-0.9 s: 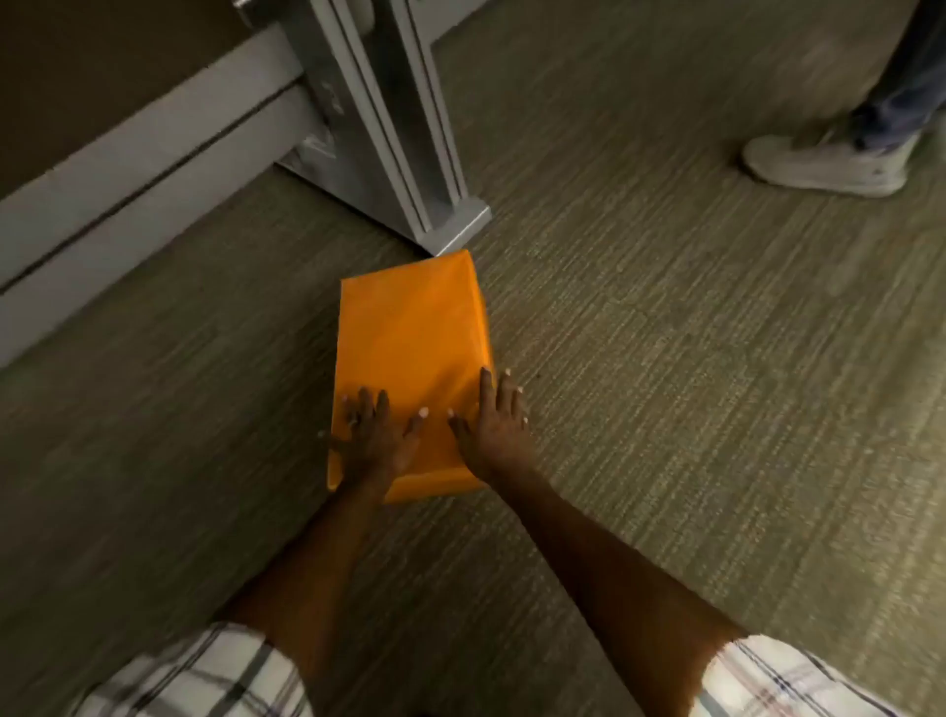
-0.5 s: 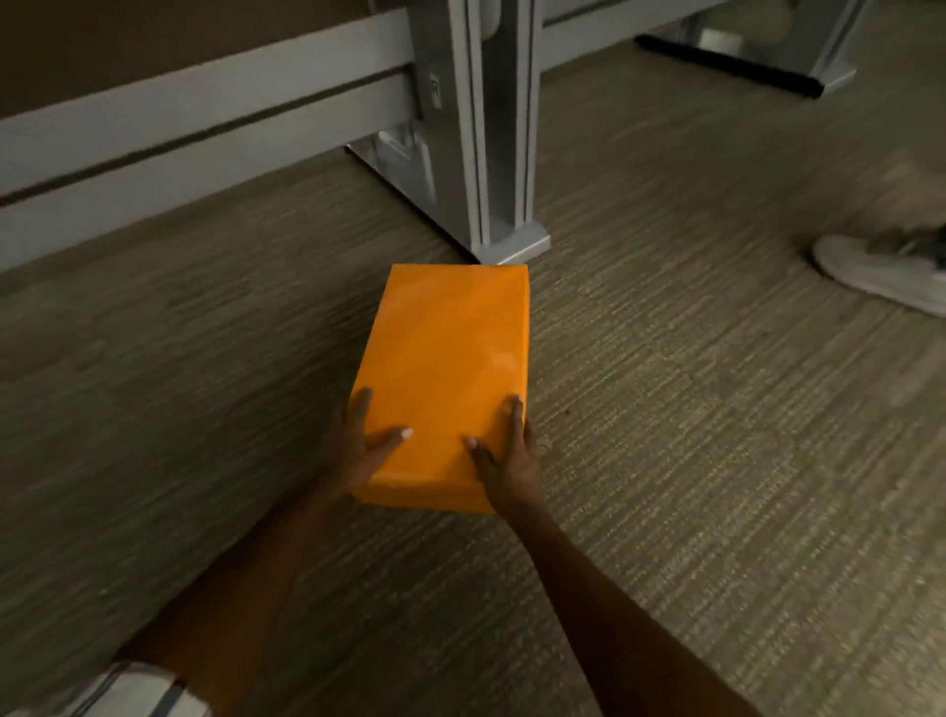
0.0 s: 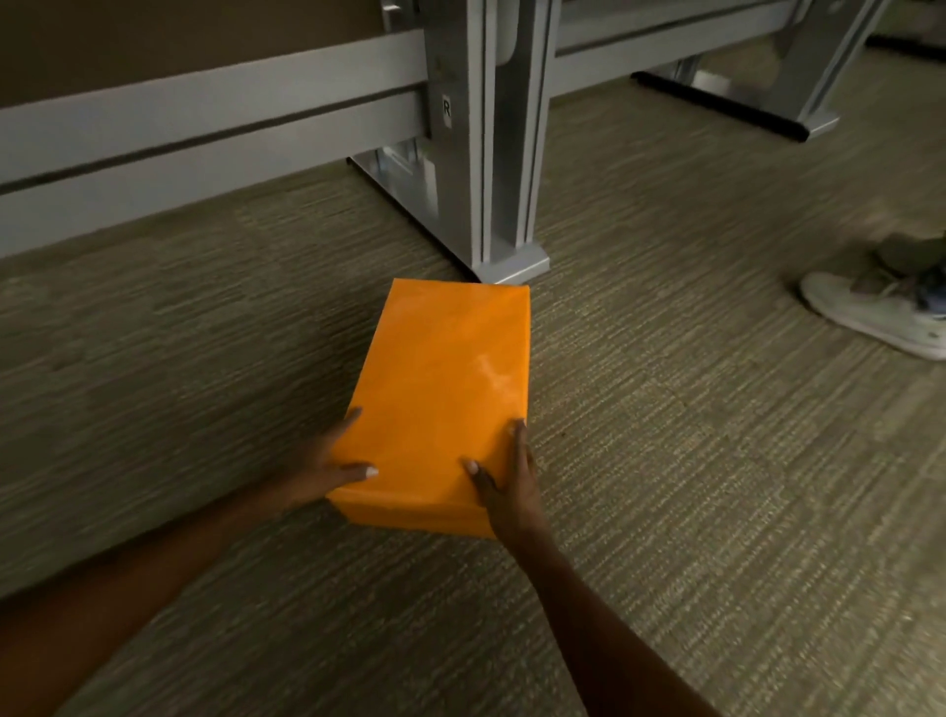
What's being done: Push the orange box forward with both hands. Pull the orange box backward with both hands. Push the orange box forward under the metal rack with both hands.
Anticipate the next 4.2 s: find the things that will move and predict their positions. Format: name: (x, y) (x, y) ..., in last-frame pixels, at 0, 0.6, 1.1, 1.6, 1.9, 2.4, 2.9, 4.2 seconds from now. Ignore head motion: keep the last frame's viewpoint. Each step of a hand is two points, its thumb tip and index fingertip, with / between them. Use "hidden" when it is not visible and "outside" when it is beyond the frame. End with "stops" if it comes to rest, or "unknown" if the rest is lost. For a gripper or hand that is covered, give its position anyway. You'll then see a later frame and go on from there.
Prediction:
orange box: (440, 399) (387, 410) (229, 441) (175, 483) (180, 483) (183, 482) (182, 487) (48, 457)
left hand: (379, 472)/(339, 403) (305, 486)/(304, 455) (152, 556)/(147, 519) (120, 611)/(108, 582) (144, 595)/(101, 551) (146, 597)/(98, 553) (141, 610)/(111, 551) outside
right hand: (467, 463)/(525, 417) (420, 462)/(475, 411) (292, 479)/(328, 417) (233, 553)/(245, 476) (243, 581)/(245, 485) (267, 572)/(241, 501) (266, 589)/(240, 506) (122, 496)/(159, 446)

